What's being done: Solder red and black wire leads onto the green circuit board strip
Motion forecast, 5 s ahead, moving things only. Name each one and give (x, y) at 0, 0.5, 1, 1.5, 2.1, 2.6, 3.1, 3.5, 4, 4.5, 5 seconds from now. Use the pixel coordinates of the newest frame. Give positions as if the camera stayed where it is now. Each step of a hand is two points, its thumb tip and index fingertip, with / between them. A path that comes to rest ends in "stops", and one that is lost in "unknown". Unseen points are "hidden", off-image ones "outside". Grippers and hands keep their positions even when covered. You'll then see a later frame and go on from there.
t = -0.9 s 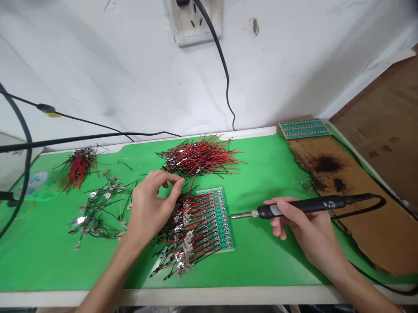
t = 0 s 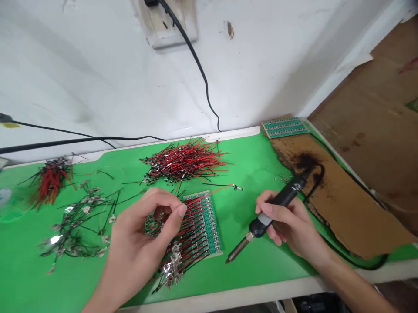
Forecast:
black soldering iron: (269, 216) (261, 210) (261, 223) (261, 223) (263, 225) (264, 228) (267, 230) (266, 229) (262, 204) (273, 200) (270, 207)
red and black wire lead: (212, 191) (223, 205) (242, 219) (243, 222) (239, 221) (237, 217) (228, 211) (229, 206) (155, 184) (190, 202) (202, 214)
left hand: (181, 208)/(181, 215) (192, 215)/(195, 221) (247, 216)/(243, 236) (242, 221)/(228, 232) (231, 214)/(229, 229) (209, 202)/(222, 213) (184, 189)/(188, 189) (216, 202)/(215, 199) (155, 171)/(151, 173) (162, 216)/(182, 207) (179, 239)/(198, 225)
right hand: (257, 203)/(255, 215) (246, 199)/(247, 214) (241, 221)/(247, 228) (239, 234)/(249, 232) (244, 234)/(250, 233) (247, 238)/(251, 235) (250, 226)/(256, 233) (248, 223)/(254, 230) (253, 192)/(250, 206) (270, 192)/(260, 193) (260, 204)/(254, 202)

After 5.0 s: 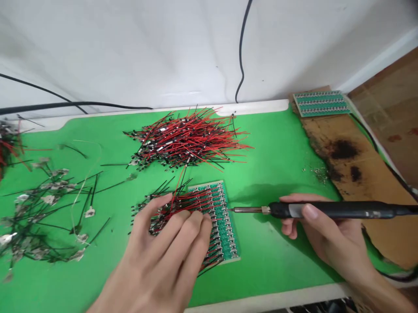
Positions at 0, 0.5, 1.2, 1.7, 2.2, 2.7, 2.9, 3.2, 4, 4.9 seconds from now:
black soldering iron: (313, 210) (308, 214) (304, 214) (302, 212) stops
left hand: (185, 250)/(210, 226) (191, 237)/(208, 217) (188, 241)/(207, 224) (186, 241)/(206, 223) (187, 243)/(205, 224) (187, 243)/(208, 225) (186, 243)/(207, 225) (190, 242)/(208, 223) (187, 247)/(207, 225) (192, 244)/(209, 223)
right hand: (300, 206)/(283, 199) (297, 211)/(278, 206) (291, 211)/(275, 204) (291, 207)/(275, 204) (291, 207)/(276, 204) (291, 207)/(275, 204) (290, 207)/(275, 205) (290, 207)/(276, 204) (288, 209)/(275, 204) (290, 212)/(277, 204)

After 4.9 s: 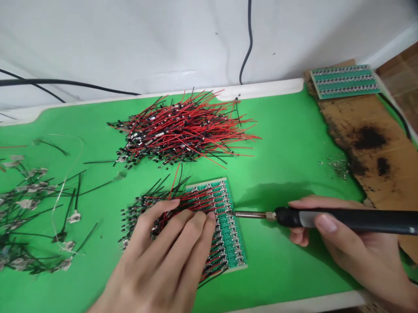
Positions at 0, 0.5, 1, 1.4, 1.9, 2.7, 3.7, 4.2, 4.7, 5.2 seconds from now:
black soldering iron: (321, 219) (327, 219) (325, 220) (331, 218) (329, 221) (333, 213) (331, 212) (352, 245) (351, 244) (341, 257)
red and black wire lead: hidden hidden hidden hidden hidden hidden (167, 161) (255, 210) (294, 243) (282, 240)
left hand: (190, 255)/(210, 229) (192, 248)/(213, 226) (197, 239)/(213, 222) (197, 241)/(211, 224) (195, 235)/(210, 224) (193, 242)/(211, 232) (167, 170)/(160, 160) (241, 219)/(255, 228) (279, 242)/(309, 251) (237, 223)/(273, 235)
right hand: (308, 216)/(292, 207) (316, 212)/(293, 206) (311, 214)/(286, 208) (316, 211)/(295, 205) (311, 216)/(286, 207) (315, 203)/(294, 202) (313, 204)/(289, 203) (333, 233)/(305, 247) (310, 250)/(312, 262) (305, 261)/(311, 272)

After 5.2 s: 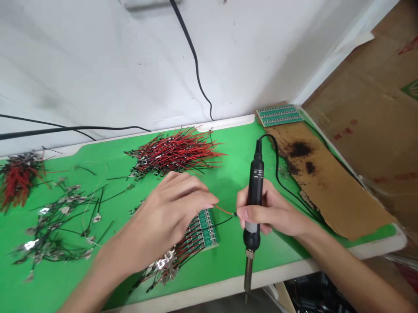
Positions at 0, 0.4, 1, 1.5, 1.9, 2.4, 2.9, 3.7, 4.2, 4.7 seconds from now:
black soldering iron: (253, 216) (256, 215) (257, 215) (258, 216) (257, 192) (268, 200) (267, 204) (258, 204) (260, 206) (266, 217)
red and black wire lead: (223, 210) (216, 209) (217, 210) (217, 200) (185, 188) (193, 209) stops
left hand: (199, 201)/(217, 206) (177, 194)/(178, 188) (199, 217)/(197, 212) (215, 197)/(215, 195) (169, 194)/(181, 191) (171, 225)/(188, 216) (177, 221)/(186, 219) (180, 223)/(188, 219) (179, 222)/(188, 219) (179, 226)/(189, 221)
right hand: (233, 219)/(242, 229) (236, 212)/(244, 224) (239, 206)/(245, 217) (240, 203)/(247, 216) (244, 180)/(243, 197) (261, 198)/(251, 195) (258, 204)/(248, 200) (250, 202)/(245, 201) (252, 202)/(246, 201) (255, 212)/(254, 213)

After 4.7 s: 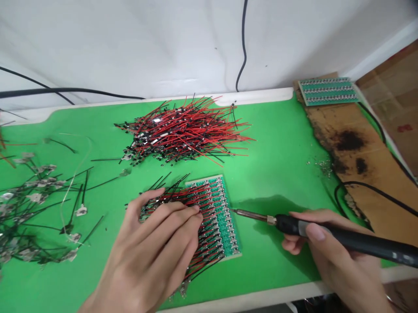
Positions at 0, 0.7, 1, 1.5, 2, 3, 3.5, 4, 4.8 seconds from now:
black soldering iron: (320, 232) (314, 231) stops
right hand: (305, 225)/(292, 220) (297, 222)/(284, 217) stops

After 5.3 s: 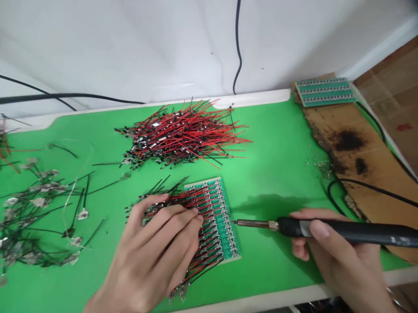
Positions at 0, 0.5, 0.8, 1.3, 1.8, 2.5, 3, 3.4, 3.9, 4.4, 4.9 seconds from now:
red and black wire lead: hidden hidden hidden (176, 140) (105, 129) (217, 225) (196, 219) (170, 197) (203, 222) (213, 226) (211, 224)
left hand: (193, 229)/(204, 225) (191, 231)/(203, 228) (190, 175)/(201, 168) (170, 143)/(170, 140) (113, 136)/(104, 138) (175, 242)/(206, 231) (178, 238)/(186, 238) (170, 227)/(168, 207) (173, 243)/(193, 239) (191, 240)/(202, 234) (191, 237)/(199, 234)
right hand: (307, 219)/(290, 218) (307, 213)/(289, 214) (305, 215)/(286, 214) (308, 218)/(284, 219) (302, 220)/(280, 220) (304, 219)/(282, 218) (302, 215)/(285, 215) (306, 220)/(288, 220) (306, 220)/(285, 218) (300, 219)/(284, 216) (298, 218)/(284, 215)

